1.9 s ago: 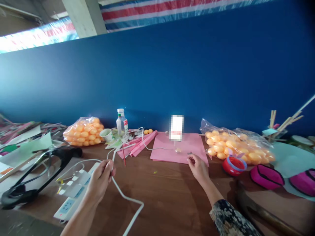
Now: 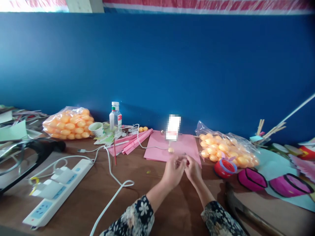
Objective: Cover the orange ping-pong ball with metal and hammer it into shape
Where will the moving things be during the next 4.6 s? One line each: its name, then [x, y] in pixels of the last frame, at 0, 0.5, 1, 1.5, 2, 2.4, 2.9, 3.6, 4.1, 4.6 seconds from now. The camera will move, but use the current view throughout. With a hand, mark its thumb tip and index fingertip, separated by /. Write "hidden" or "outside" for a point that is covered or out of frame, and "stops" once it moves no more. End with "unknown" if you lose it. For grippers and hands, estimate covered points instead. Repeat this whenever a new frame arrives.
orange ping-pong ball with metal cap: [171, 150] [171, 150] [172, 151] [170, 162] [169, 161] stops
left hand: [185, 161]/[187, 160] [161, 152]/[163, 150] [172, 154]/[174, 148] [170, 163]/[170, 155] [168, 161]/[169, 157] [167, 160]/[168, 156] [170, 165]/[168, 155] [168, 163]/[167, 153] [169, 162]/[167, 153] [168, 161]/[169, 156]
right hand: [184, 161]/[182, 159] [183, 160]/[182, 159] [183, 159]/[182, 159] [184, 159]/[182, 159] [185, 160]/[183, 157] [185, 160]/[183, 159] [185, 160]/[183, 158] [176, 162]/[174, 162] [176, 161]/[174, 161] [176, 161]/[174, 159]

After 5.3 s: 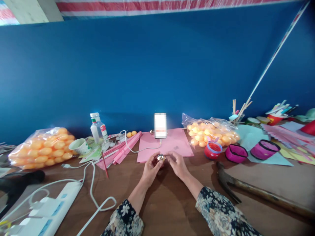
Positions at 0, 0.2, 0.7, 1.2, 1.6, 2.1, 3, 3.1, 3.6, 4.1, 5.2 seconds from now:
right hand: [168, 156]/[165, 155] [168, 156]/[166, 156] [169, 155]/[169, 156] [167, 157]/[167, 158] [166, 158]/[166, 160] stops

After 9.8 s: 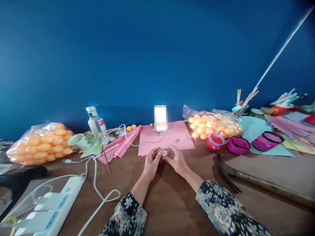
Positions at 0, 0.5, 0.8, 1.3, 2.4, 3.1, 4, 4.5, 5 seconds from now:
left hand: [161, 152]/[161, 148] [161, 153]/[161, 151] [161, 154]/[163, 152] [161, 154]/[162, 151] [163, 155]/[162, 153] [163, 156]/[163, 153] [164, 156]/[165, 152] [167, 159]/[166, 150] [168, 159]/[165, 148]
right hand: [163, 157]/[166, 150] [165, 156]/[165, 151] [167, 156]/[167, 150] [168, 153]/[165, 149] [168, 152]/[165, 151] [167, 154]/[164, 151] [168, 154]/[167, 151] [170, 151]/[168, 150] [168, 153]/[167, 151]

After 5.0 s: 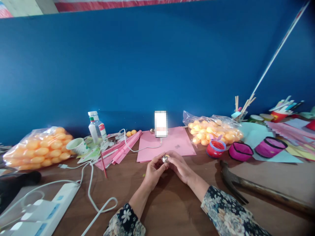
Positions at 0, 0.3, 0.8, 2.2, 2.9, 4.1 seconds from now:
orange ping-pong ball with metal cap: [165, 159] [166, 160] [165, 160] [164, 159] [169, 164] [168, 166]
claw hammer with wooden handle: [261, 190] [261, 190] [261, 190] [239, 209] [209, 202] [198, 199]
left hand: [168, 164]/[165, 153] [168, 166]/[167, 155] [169, 166]/[166, 154] [160, 158]/[163, 152] [167, 167]/[167, 158] [168, 167]/[168, 165]
right hand: [168, 158]/[167, 155] [169, 158]/[168, 157] [168, 157]/[167, 156] [244, 215]/[238, 203] [205, 197]/[199, 195] [197, 197]/[193, 200]

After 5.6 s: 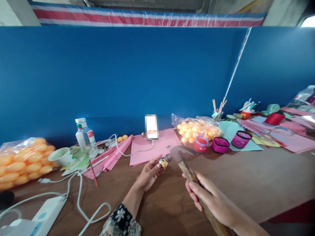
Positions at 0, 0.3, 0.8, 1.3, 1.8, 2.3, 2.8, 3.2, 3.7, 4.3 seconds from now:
claw hammer with wooden handle: [195, 184] [191, 186] [187, 186] [191, 183] [189, 184] [190, 184] [193, 183] [194, 183] [194, 185] [191, 187]
left hand: [160, 165]/[161, 155] [161, 167]/[161, 161] [160, 166]/[160, 159] [157, 163]/[159, 155] [159, 165]/[158, 155] [159, 165]/[159, 154] [161, 167]/[161, 156] [163, 170]/[162, 158] [166, 175]/[165, 162] [167, 175]/[167, 163]
right hand: [191, 180]/[185, 179] [188, 186]/[187, 193] [186, 185]/[185, 192] [187, 182]/[184, 186] [186, 182]/[183, 187] [188, 181]/[184, 186] [188, 179]/[182, 178] [190, 179]/[183, 177] [190, 182]/[187, 185] [189, 186]/[192, 195]

